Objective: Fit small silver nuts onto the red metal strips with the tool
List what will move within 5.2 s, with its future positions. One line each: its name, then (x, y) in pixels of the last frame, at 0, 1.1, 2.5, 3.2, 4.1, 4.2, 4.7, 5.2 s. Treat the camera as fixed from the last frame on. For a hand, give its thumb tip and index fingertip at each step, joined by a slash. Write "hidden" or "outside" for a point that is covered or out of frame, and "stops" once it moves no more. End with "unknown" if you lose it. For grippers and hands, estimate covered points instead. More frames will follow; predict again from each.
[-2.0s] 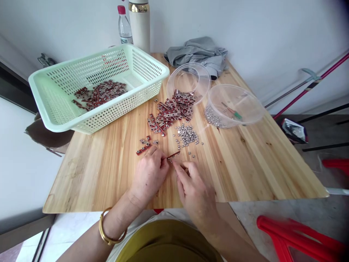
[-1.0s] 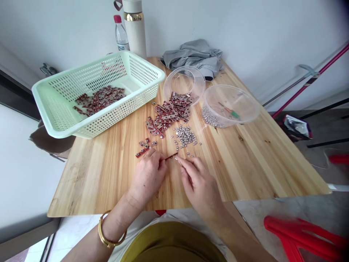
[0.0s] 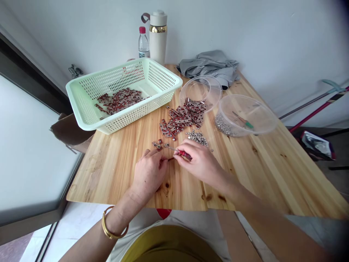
small red-handled screwdriver: (181, 153) (185, 170) (182, 168) (184, 166) (223, 162) (224, 162) (220, 149) (211, 144)
long red metal strip: hidden hidden hidden hidden (163, 152) (167, 152) (174, 159) (177, 162)
left hand: (162, 160)/(167, 162) (163, 159)/(165, 164) (164, 160)/(165, 164) (164, 159)/(166, 163) (162, 155)/(166, 152) (168, 155)/(171, 151) (176, 161)/(179, 160) (175, 160)/(178, 163)
right hand: (176, 151)/(176, 155) (189, 172)/(177, 160) (185, 173)/(174, 160) (185, 170)/(175, 159) (221, 161)/(213, 155) (222, 162)/(214, 155) (216, 150)/(213, 148) (208, 145)/(206, 145)

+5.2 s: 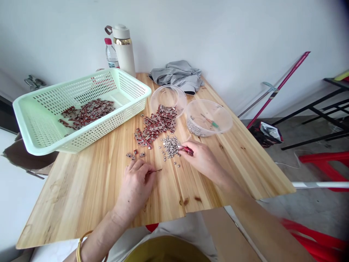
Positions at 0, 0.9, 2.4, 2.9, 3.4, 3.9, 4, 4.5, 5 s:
small red-handled screwdriver: (184, 148) (166, 168) (173, 174) (174, 173) (177, 154) (176, 155) (167, 163) (158, 167) (160, 178)
right hand: (181, 150)/(180, 150) (164, 168)/(163, 171) (174, 178)/(163, 168) (176, 177)/(164, 168) (175, 156)/(173, 155) (170, 156)/(169, 158) (164, 162)/(162, 165) (157, 166)/(154, 169) (162, 176)/(151, 169)

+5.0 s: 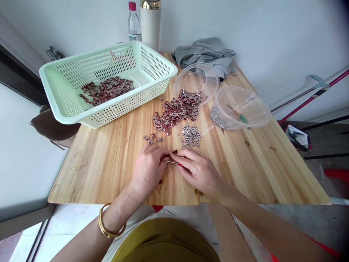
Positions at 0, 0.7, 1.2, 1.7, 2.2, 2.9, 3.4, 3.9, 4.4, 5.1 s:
small red-handled screwdriver: (178, 164) (185, 162) (184, 161) (189, 159) (186, 162) (184, 133) (174, 133) (174, 150) (174, 152) (177, 164)
left hand: (166, 156)/(169, 157) (166, 156)/(168, 158) (166, 155)/(167, 158) (165, 156)/(167, 159) (165, 155)/(167, 159) (164, 154)/(168, 157) (161, 155)/(167, 153) (166, 157)/(167, 154) (161, 156)/(165, 151) (160, 155)/(166, 154)
right hand: (180, 163)/(169, 154) (185, 162)/(177, 153) (186, 164)/(176, 153) (186, 161)/(178, 152) (186, 164)/(175, 154) (183, 132)/(181, 133) (183, 133)/(179, 134) (173, 151)/(170, 154) (170, 151)/(170, 155) (173, 164)/(166, 154)

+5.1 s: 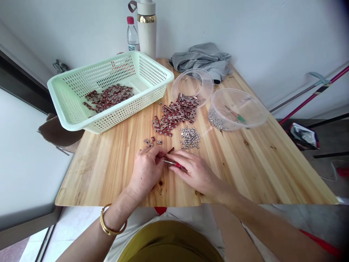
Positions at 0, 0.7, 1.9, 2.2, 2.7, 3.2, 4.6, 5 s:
small red-handled screwdriver: (177, 165) (182, 163) (176, 163) (177, 163) (177, 165) hidden (179, 148) (186, 148)
short red metal piece: hidden hidden hidden hidden hidden hidden (165, 150) (172, 155)
left hand: (160, 157)/(166, 157) (162, 157)/(166, 157) (161, 157)/(166, 158) (160, 157)/(165, 158) (161, 157)/(165, 157) (162, 158)/(166, 159) (165, 151)/(164, 151) (168, 156)/(173, 156)
right hand: (173, 166)/(165, 156) (182, 168)/(171, 156) (181, 171)/(167, 156) (180, 169)/(169, 156) (179, 169)/(169, 157) (180, 172)/(168, 161) (187, 149)/(184, 152) (181, 149)/(180, 154)

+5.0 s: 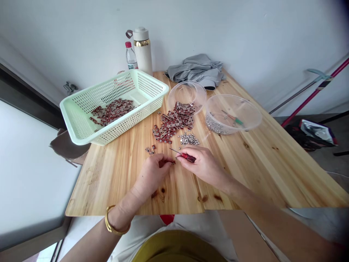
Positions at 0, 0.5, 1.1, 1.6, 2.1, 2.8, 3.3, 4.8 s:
small red-handled screwdriver: (184, 155) (180, 162) (178, 170) (184, 169) (182, 169) (182, 169) (184, 166) (187, 160)
short red metal piece: (172, 162) (170, 161) (169, 161) (169, 161) (168, 163) (167, 164) (165, 161) hidden
short red metal piece: (154, 147) (154, 147) (154, 147) (154, 147) (154, 147) (154, 147) (154, 147) (175, 163)
left hand: (169, 164)/(174, 163) (174, 162)/(173, 163) (174, 161)/(172, 162) (164, 163)/(168, 163) (162, 164)/(165, 166) (162, 164)/(165, 166) (155, 156)/(159, 159) (170, 163)/(177, 163)
right hand: (180, 156)/(179, 160) (179, 159)/(172, 161) (181, 166)/(168, 159) (183, 170)/(173, 159) (181, 172)/(172, 163) (182, 173)/(172, 163) (186, 171)/(175, 162) (182, 160)/(180, 163)

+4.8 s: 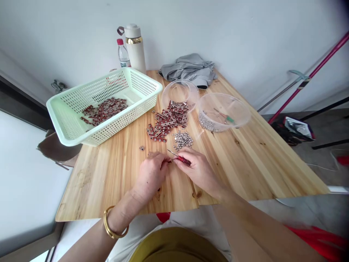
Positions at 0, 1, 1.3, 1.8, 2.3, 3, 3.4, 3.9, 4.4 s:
small red-handled screwdriver: (181, 158) (182, 167) (182, 167) (182, 168) (180, 170) (179, 170) (181, 168) (185, 166) (200, 158)
left hand: (165, 161)/(171, 161) (162, 162)/(168, 162) (161, 163)/(167, 163) (161, 163)/(167, 163) (160, 163)/(166, 163) (159, 163)/(166, 163) (158, 163)/(165, 163) (115, 120)/(122, 115) (150, 153)/(153, 157)
right hand: (176, 158)/(174, 161) (179, 167)/(169, 157) (181, 169)/(173, 160) (181, 171)/(172, 162) (181, 173)/(171, 163) (180, 172)/(170, 163) (181, 172)/(170, 163) (186, 168)/(177, 157) (194, 156)/(192, 157)

